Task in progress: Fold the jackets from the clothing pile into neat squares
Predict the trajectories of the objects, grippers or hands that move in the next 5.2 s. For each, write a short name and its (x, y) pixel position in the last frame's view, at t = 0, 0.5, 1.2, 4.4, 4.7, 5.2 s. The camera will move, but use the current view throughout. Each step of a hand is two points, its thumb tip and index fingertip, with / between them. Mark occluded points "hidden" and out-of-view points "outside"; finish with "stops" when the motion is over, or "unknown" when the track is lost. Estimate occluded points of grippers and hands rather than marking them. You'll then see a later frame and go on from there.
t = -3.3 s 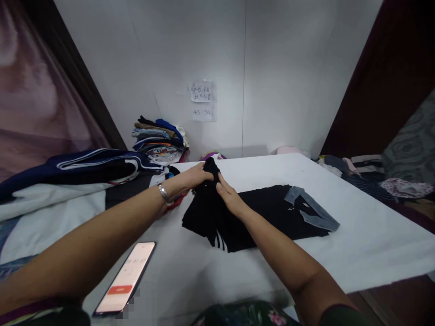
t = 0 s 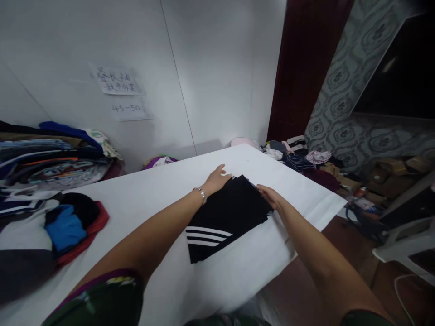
left hand: (231, 175)/(224, 165) (205, 213)/(199, 203) (207, 213)/(202, 203) unknown
right hand: (255, 185)/(251, 187) (253, 192)/(251, 185) (234, 194)/(236, 185) (248, 220)/(254, 235) (249, 221)/(253, 235) (245, 226)/(248, 242)

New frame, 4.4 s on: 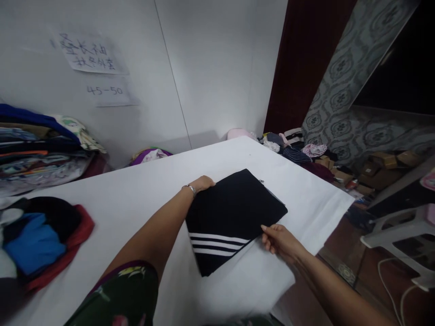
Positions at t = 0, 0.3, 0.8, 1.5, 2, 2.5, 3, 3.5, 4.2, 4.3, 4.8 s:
black jacket with three white stripes: (232, 216) (235, 216) (234, 216) (234, 213) (232, 213) (218, 219) (206, 237) (211, 233) (207, 235) (208, 233) (206, 238)
right hand: (260, 224)/(266, 240) (261, 226)/(266, 240) (258, 232)/(261, 248) (247, 200)/(249, 188) (264, 191)/(268, 183) (254, 204)/(257, 194) (218, 207)/(220, 189) (217, 201)/(225, 189) unknown

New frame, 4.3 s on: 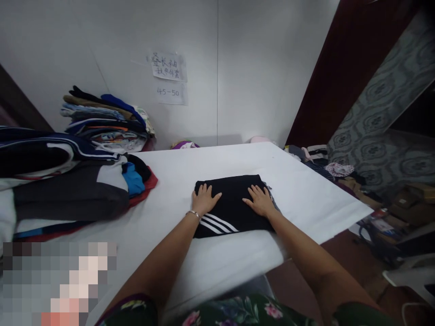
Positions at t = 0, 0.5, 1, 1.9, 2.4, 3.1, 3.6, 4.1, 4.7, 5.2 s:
left hand: (219, 192)/(210, 185) (221, 217)/(214, 202) (222, 213)/(214, 201) (217, 195)/(208, 187) (216, 195)/(208, 187) (206, 189)/(200, 186) (205, 201)/(198, 203) (205, 209)/(197, 199) (203, 226)/(195, 215) (201, 228)/(193, 213)
right hand: (243, 199)/(248, 189) (243, 202)/(246, 190) (249, 207)/(252, 195) (245, 183)/(251, 177) (244, 182)/(249, 178) (256, 195)/(259, 186) (272, 209)/(276, 198) (270, 210)/(270, 201) (208, 190)/(207, 182) (199, 183)/(199, 185)

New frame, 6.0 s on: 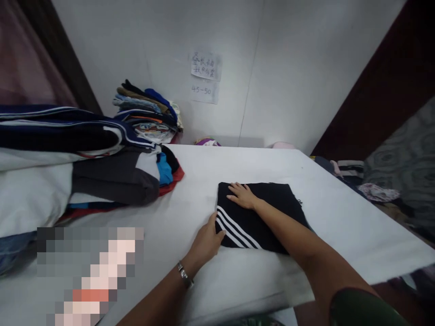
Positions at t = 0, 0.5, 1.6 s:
right hand: (228, 196)/(228, 187) (259, 191)/(260, 183) (325, 224)/(324, 215)

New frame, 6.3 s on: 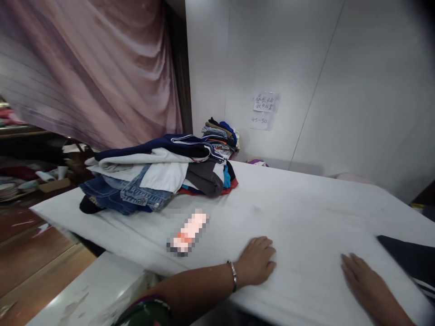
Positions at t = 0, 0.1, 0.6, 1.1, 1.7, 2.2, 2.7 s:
navy zip jacket with white trim: (167, 148) (167, 148) (167, 148) (167, 148) (167, 148) (165, 144) (190, 129)
left hand: (276, 267)/(276, 257) (277, 268)/(277, 258) (259, 273)/(259, 254) (205, 166)/(204, 156) (201, 145)/(192, 144) (188, 141)/(181, 140) (222, 99)/(224, 106)
right hand: (334, 267)/(328, 256) (308, 263)/(302, 251) (260, 253)/(252, 243) (257, 247)/(250, 238) (259, 245)/(250, 234) (260, 245)/(251, 233) (258, 240)/(251, 234)

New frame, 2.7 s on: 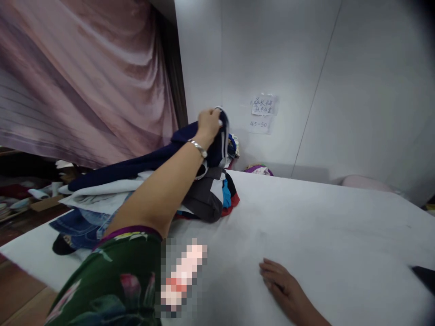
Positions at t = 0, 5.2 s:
navy zip jacket with white trim: (180, 149) (326, 269)
left hand: (217, 111)/(220, 119) (267, 201)/(258, 206)
right hand: (269, 283)/(259, 274) outside

